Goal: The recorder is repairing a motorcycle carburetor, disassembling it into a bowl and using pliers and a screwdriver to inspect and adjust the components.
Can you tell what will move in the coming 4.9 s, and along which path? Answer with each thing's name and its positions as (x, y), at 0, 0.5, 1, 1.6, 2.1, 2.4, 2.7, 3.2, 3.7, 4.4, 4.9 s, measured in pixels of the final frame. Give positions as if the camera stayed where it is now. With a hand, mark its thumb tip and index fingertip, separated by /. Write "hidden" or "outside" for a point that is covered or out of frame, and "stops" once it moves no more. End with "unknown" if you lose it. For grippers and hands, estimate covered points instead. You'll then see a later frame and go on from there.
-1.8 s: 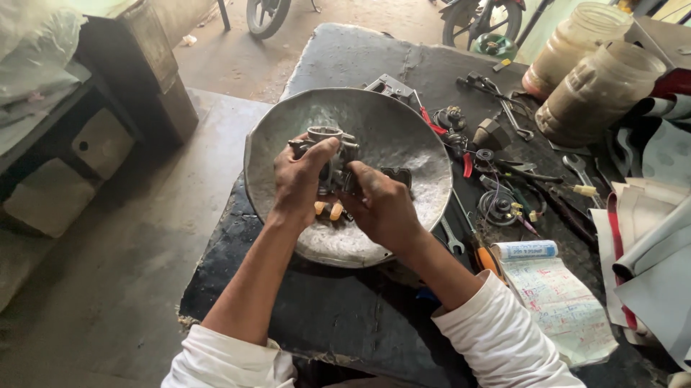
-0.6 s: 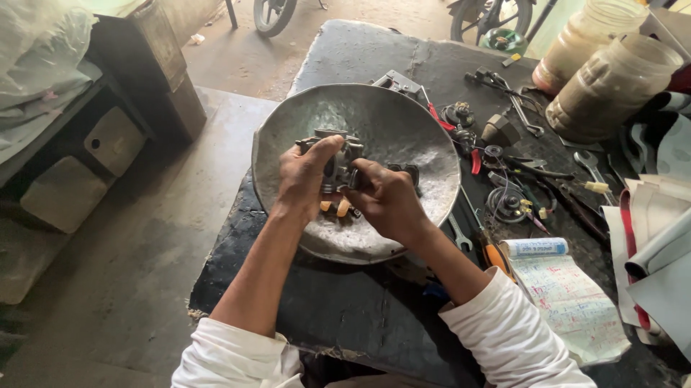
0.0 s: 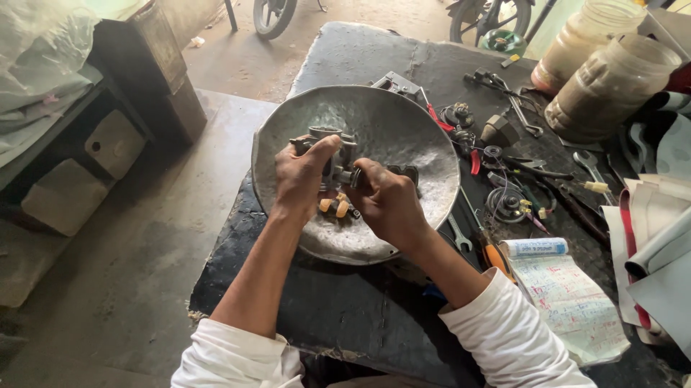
grey metal carburetor body: (333, 160) (333, 165) (329, 164) (334, 162) (328, 154) (321, 149) (324, 146) (322, 148) (322, 147) (327, 147) (341, 152)
small cylindrical metal carburetor part: (350, 178) (347, 180) (344, 177) (363, 178) (379, 170) (399, 171) (409, 179) (400, 184) (416, 185) (379, 227) (374, 218)
left hand: (332, 138)/(333, 140) (332, 138)/(332, 146) (326, 136)/(329, 148) (332, 135)/(330, 146) (301, 124)/(320, 135) (292, 123)/(320, 129) (294, 118)/(319, 124) (286, 118)/(323, 126) (284, 116)/(322, 127) (286, 125)/(328, 138) (314, 127)/(333, 144)
right hand: (346, 186)/(352, 160) (358, 188)/(349, 162) (356, 190)/(351, 162) (357, 183)/(359, 171) (383, 161)/(382, 156) (400, 154)/(394, 152) (408, 162)/(399, 156) (400, 188)/(399, 171) (427, 170)/(419, 170) (375, 218)/(379, 214) (382, 197)/(384, 188)

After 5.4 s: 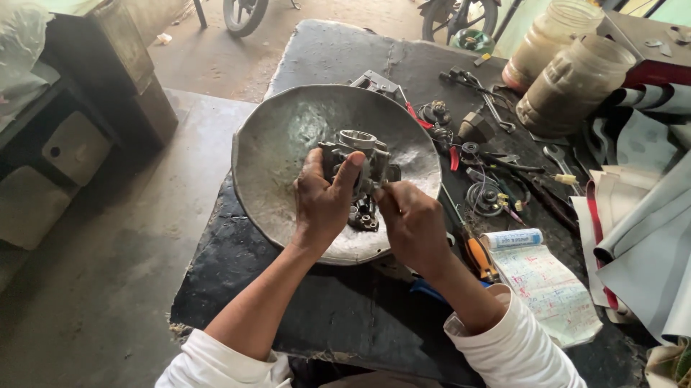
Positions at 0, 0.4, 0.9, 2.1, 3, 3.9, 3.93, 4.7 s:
grey metal carburetor body: (360, 161) (362, 161) (368, 162) (357, 165) (359, 189) (356, 188) stops
left hand: (359, 155)/(344, 160) (384, 181)/(349, 134) (385, 198)/(355, 130) (300, 146)/(341, 137) (353, 169)/(354, 140) (347, 170)/(344, 129) (347, 171)/(345, 129) (342, 169)/(339, 127)
right hand: (378, 191)/(382, 191) (393, 182)/(385, 186) (400, 180)/(390, 188) (392, 184)/(387, 178) (390, 183)/(382, 192) (394, 184)/(389, 190) stops

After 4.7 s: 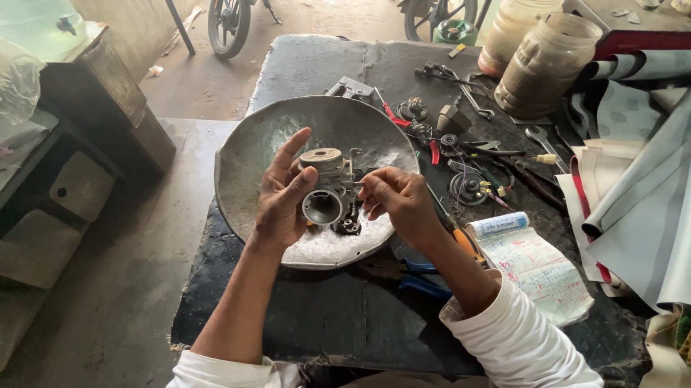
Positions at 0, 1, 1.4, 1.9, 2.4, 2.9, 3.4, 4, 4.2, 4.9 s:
grey metal carburetor body: (325, 188) (324, 186) (350, 174) (347, 180) (304, 156) (304, 160) (282, 157) (267, 169) (263, 167) (259, 172)
long orange-handled screwdriver: (453, 227) (453, 227) (453, 227) (453, 227) (447, 211) (474, 194) (422, 146) (411, 211) (407, 215) (504, 136)
left hand: (310, 172)/(308, 131) (303, 168)/(309, 131) (363, 200)/(335, 140) (316, 159)/(319, 149) (273, 133)/(290, 137) (277, 139)/(290, 139) (245, 137)/(261, 139) (236, 141)/(244, 135) (227, 141)/(237, 144) (222, 139)/(249, 129)
right hand: (372, 177)/(363, 185) (373, 176)/(366, 187) (366, 189)/(361, 161) (367, 188)/(364, 158) (440, 227)/(454, 220) (475, 200)/(479, 181) (454, 217)/(450, 175) (461, 243)/(450, 213) (464, 246)/(456, 220) (506, 213)/(478, 184)

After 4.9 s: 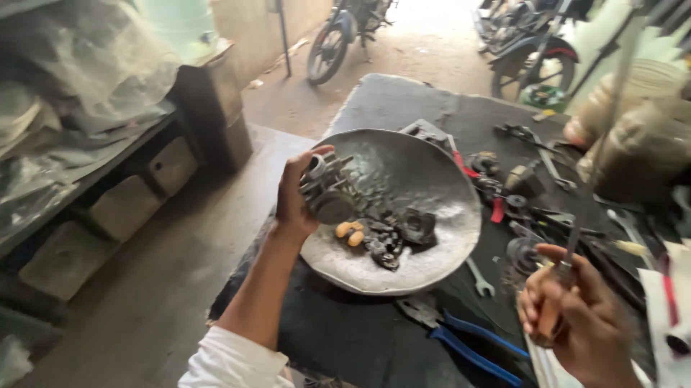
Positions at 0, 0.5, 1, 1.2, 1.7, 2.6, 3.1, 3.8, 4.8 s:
grey metal carburetor body: (328, 189) outside outside outside outside outside outside (308, 178) (342, 174)
long orange-handled screwdriver: (583, 210) (620, 264) (548, 308) outside (523, 378) outside outside (677, 266) (487, 196)
left hand: (306, 154)/(330, 150) outside/(471, 369) outside outside outside outside outside (262, 160)/(312, 151) (309, 156)/(330, 153)
right hand: (571, 292)/(543, 253) (575, 298)/(546, 282) (525, 313)/(496, 306) outside outside/(541, 373) outside/(554, 376) outside/(430, 372) (622, 192)/outside (606, 197)/(629, 182)

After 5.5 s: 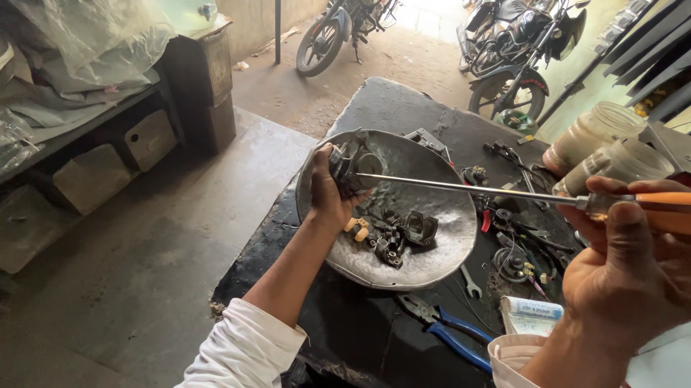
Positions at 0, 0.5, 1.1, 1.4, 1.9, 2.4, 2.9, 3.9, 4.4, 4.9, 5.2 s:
long orange-handled screwdriver: (534, 196) (532, 195) (533, 195) (534, 195) (531, 195) (533, 192) (537, 214) (535, 230) (565, 190) (562, 183) (554, 179)
left hand: (327, 146)/(346, 146) (329, 146)/(350, 148) (331, 147)/(353, 150) (332, 146)/(354, 151) (331, 147)/(352, 150) (331, 146)/(354, 151) (332, 142)/(350, 149) (329, 148)/(342, 151) (364, 157)/(334, 145) stops
right hand: (618, 202)/(633, 196) (613, 199)/(633, 191) (615, 198)/(629, 194) (617, 198)/(634, 191) (612, 196)/(631, 192) (611, 195)/(634, 194) (632, 212)/(627, 216) (683, 249)/(648, 238) outside outside outside

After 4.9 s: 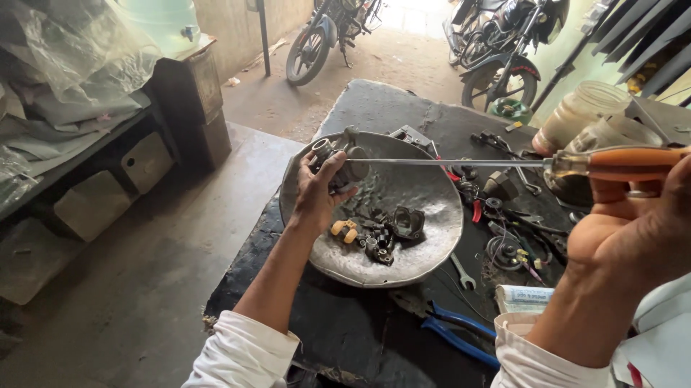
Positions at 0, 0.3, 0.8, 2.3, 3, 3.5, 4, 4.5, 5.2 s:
grey metal carburetor body: (341, 162) (344, 163) (345, 166) (350, 171) (353, 174) (356, 176) (355, 175) (352, 177) (357, 183)
long orange-handled screwdriver: (529, 164) (528, 161) (539, 152) (550, 129) (542, 140) (547, 135) (545, 141) (539, 150) (535, 183)
left hand: (339, 157)/(320, 148) (343, 159)/(318, 150) (345, 162)/(321, 153) (356, 169)/(329, 161) (358, 169)/(335, 163) (358, 171)/(331, 166) (356, 171)/(332, 166) (358, 171)/(329, 167) (352, 172)/(336, 172)
right hand: (679, 179)/(679, 159) outside/(678, 174) outside (526, 134)/(525, 124) (507, 136)/(515, 124) (512, 131)/(505, 135) (516, 132)/(511, 132) (513, 143)/(506, 143) (525, 171)/(527, 174)

